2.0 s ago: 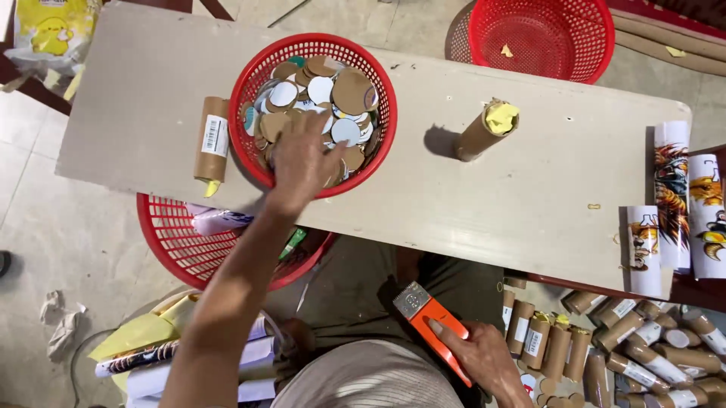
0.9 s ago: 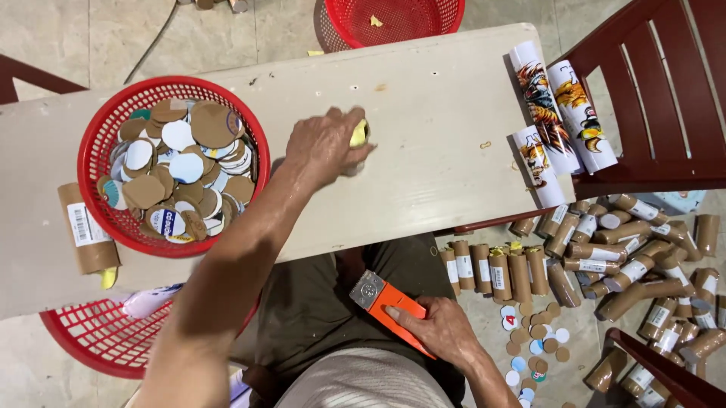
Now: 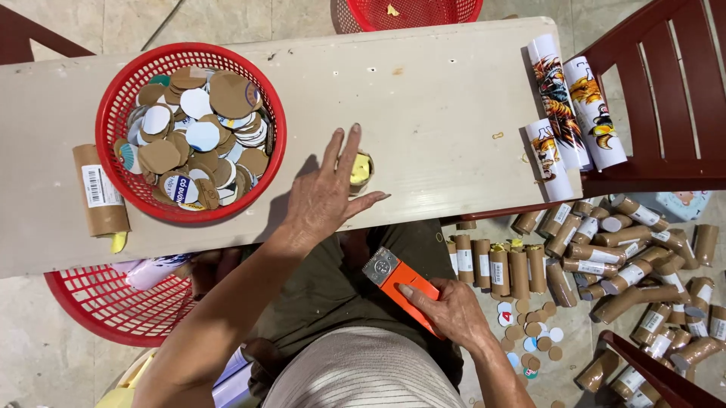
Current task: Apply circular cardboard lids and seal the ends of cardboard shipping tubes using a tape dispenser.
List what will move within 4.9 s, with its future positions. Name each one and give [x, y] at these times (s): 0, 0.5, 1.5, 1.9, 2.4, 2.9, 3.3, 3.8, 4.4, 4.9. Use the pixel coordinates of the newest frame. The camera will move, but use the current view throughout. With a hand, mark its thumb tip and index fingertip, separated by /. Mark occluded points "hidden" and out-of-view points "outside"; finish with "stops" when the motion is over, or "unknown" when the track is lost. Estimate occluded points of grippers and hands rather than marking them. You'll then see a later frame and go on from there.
orange tape dispenser: [405, 289] [412, 287] [423, 281] [424, 280] [420, 279] [417, 278] [415, 275] [413, 275] [420, 270] [425, 262]
round cardboard lid: hidden hidden [355, 164] [349, 166] [348, 179] [354, 174] [353, 174] [344, 174] [329, 168] [320, 208]
left hand: [384, 201]/[358, 132] [315, 303]/[328, 310] [354, 181]/[361, 158] [356, 187]/[354, 166] [359, 195]/[350, 155] [370, 195]/[358, 161] [369, 193]/[355, 152] [370, 185]/[352, 146] [357, 175]/[344, 153] [334, 209]/[329, 181]
right hand: [405, 291]/[422, 310] [414, 288]/[425, 305] [423, 281]/[433, 297] [424, 280]/[433, 297] [422, 280]/[432, 294] [417, 278]/[429, 299] [417, 277]/[428, 293] [414, 277]/[424, 292] [421, 271]/[427, 288] [426, 266]/[432, 276]

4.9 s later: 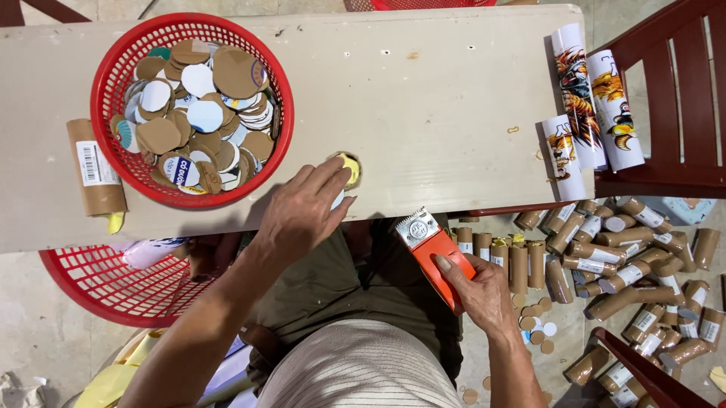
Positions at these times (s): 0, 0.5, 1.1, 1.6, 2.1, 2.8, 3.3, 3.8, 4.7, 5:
orange tape dispenser: [438, 256] [434, 259] [434, 259] [435, 257] [438, 255] [414, 260] [401, 261] [432, 219] [421, 203] [427, 182]
round cardboard lid: [335, 197] [345, 185] [356, 171] [352, 167] [347, 163] [347, 163] [347, 163] [347, 163] [359, 168] [364, 164]
left hand: [350, 198]/[346, 169] [348, 197]/[348, 178] [376, 181]/[362, 136] [380, 179]/[364, 143] [375, 184]/[345, 120] [358, 245]/[368, 241] [348, 224]/[360, 228] [313, 117]/[320, 130] [385, 179]/[353, 142] [382, 174]/[359, 147]
right hand: [439, 261]/[444, 270] [436, 261]/[441, 276] [436, 262]/[440, 274] [437, 261]/[441, 272] [440, 261]/[445, 272] [411, 280]/[429, 254] [404, 280]/[413, 260] [431, 226]/[443, 235] [411, 205]/[439, 223] [409, 199]/[455, 203]

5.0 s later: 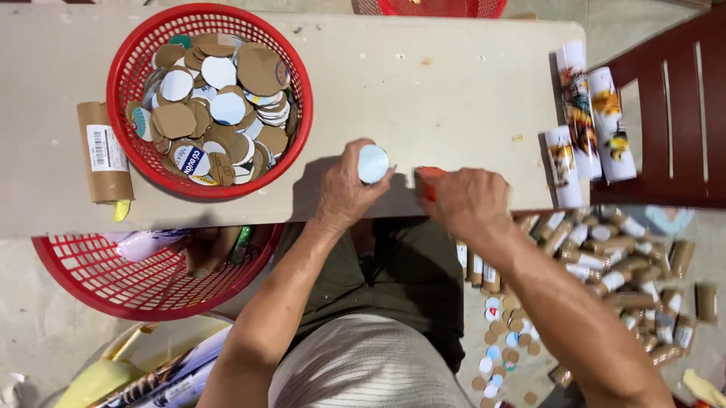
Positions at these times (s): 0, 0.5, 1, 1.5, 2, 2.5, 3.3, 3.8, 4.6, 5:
orange tape dispenser: [431, 184] [450, 236] [428, 258] [438, 237] [435, 206] [434, 203] [446, 157] [443, 167] stops
cardboard tube with label: [370, 170] [366, 170] [366, 170] [366, 170] [366, 170] [373, 170] [365, 159] [402, 265] [437, 281] [532, 284]
round cardboard lid: [372, 163] [372, 166] [372, 166] [372, 166] [372, 166] [376, 164] [368, 152] [433, 212] [478, 263] hidden
left hand: [388, 174]/[367, 147] [371, 217]/[369, 125] [370, 221]/[383, 232] [339, 161]/[346, 169] [340, 131]/[342, 143] [400, 179]/[370, 129] [392, 159]/[360, 134] [429, 263]/[414, 216] [424, 320]/[410, 292] [408, 299]/[400, 241]
right hand: [414, 199]/[457, 204] [447, 241]/[467, 236] [427, 271]/[442, 258] [440, 250]/[448, 241] [430, 213]/[444, 217] [427, 209]/[437, 216] [432, 173]/[460, 175] [416, 207]/[426, 181] [462, 259]/[457, 233] [556, 301]/[542, 294]

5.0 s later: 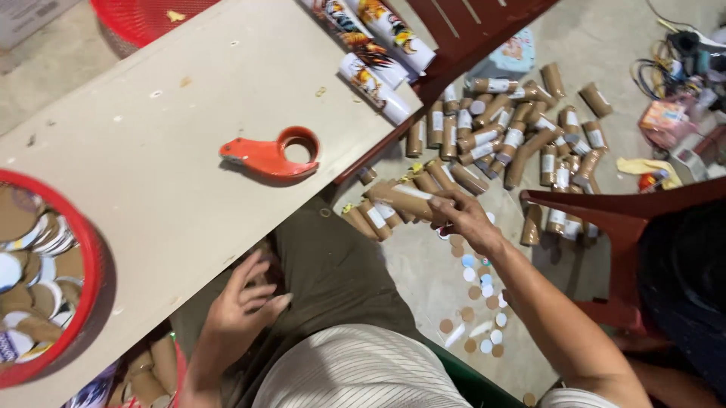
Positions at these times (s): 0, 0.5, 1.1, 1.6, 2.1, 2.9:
cardboard tube with label: [411, 201] [500, 173] hidden hidden hidden hidden
left hand: [285, 303]/[257, 253] [264, 306]/[252, 287] outside [117, 394]/[109, 401] [173, 364]/[159, 355] [233, 386]/[233, 365]
right hand: [433, 202]/[427, 201] [514, 180]/[516, 197] [365, 230]/[372, 217] [357, 222]/[361, 212] [348, 235]/[355, 227] [327, 266]/[343, 238]

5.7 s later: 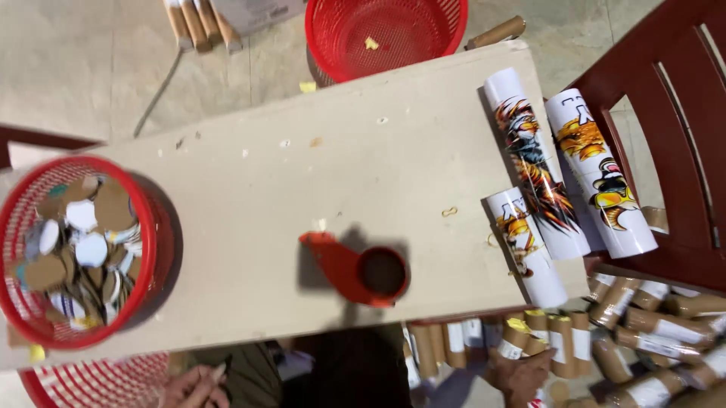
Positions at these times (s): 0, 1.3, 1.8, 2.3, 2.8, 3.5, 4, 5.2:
cardboard tube with barcode label: [512, 341] [162, 261] [162, 261] [162, 261] [162, 261] [162, 261] [162, 261] [173, 261]
cardboard tube with label: hidden hidden hidden hidden hidden hidden outside [347, 185]
cardboard tube with label: hidden hidden hidden hidden hidden hidden outside [386, 148]
left hand: [217, 371]/[218, 383] [170, 374]/[151, 361] [225, 398]/[219, 381] [219, 401]/[213, 379] outside/[201, 387] [213, 407]/[205, 374] outside/[222, 375] [177, 304]/[160, 274]
right hand: [492, 346]/[560, 348] [443, 359]/[456, 346] [458, 342]/[440, 352] [428, 333]/[428, 352] [376, 312]/[388, 296] [375, 330]/[395, 310] outside/[579, 398] [192, 231]/[202, 163]

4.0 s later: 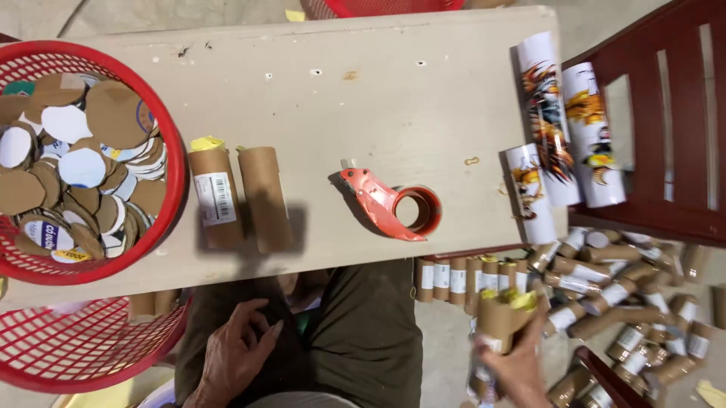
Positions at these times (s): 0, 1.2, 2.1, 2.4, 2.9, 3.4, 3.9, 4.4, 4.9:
cardboard tube with barcode label: [216, 196] [228, 195] [243, 218] [215, 228] [225, 238] stops
cardboard tube with label: [491, 331] [426, 140] stops
cardboard tube with label: [518, 321] [466, 114] stops
round cardboard lid: [82, 168] [82, 168] [82, 168] [82, 168] [82, 168] [45, 184] [214, 239] [194, 247] [174, 226]
left hand: [278, 329]/[263, 303] [242, 235]/[207, 208] [247, 239]/[236, 210] [278, 233]/[260, 216] [85, 230]/[41, 201] [87, 206]/[41, 165] [229, 260]/[210, 214] [222, 280]/[183, 207] [172, 237]/[188, 216]
right hand: [479, 343]/[543, 301] [296, 164]/[318, 102] [234, 245]/[209, 218] [230, 258]/[210, 208] [236, 280]/[229, 214] [376, 317]/[400, 275] [375, 290]/[407, 251] [377, 250]/[410, 208] [298, 253]/[311, 219]

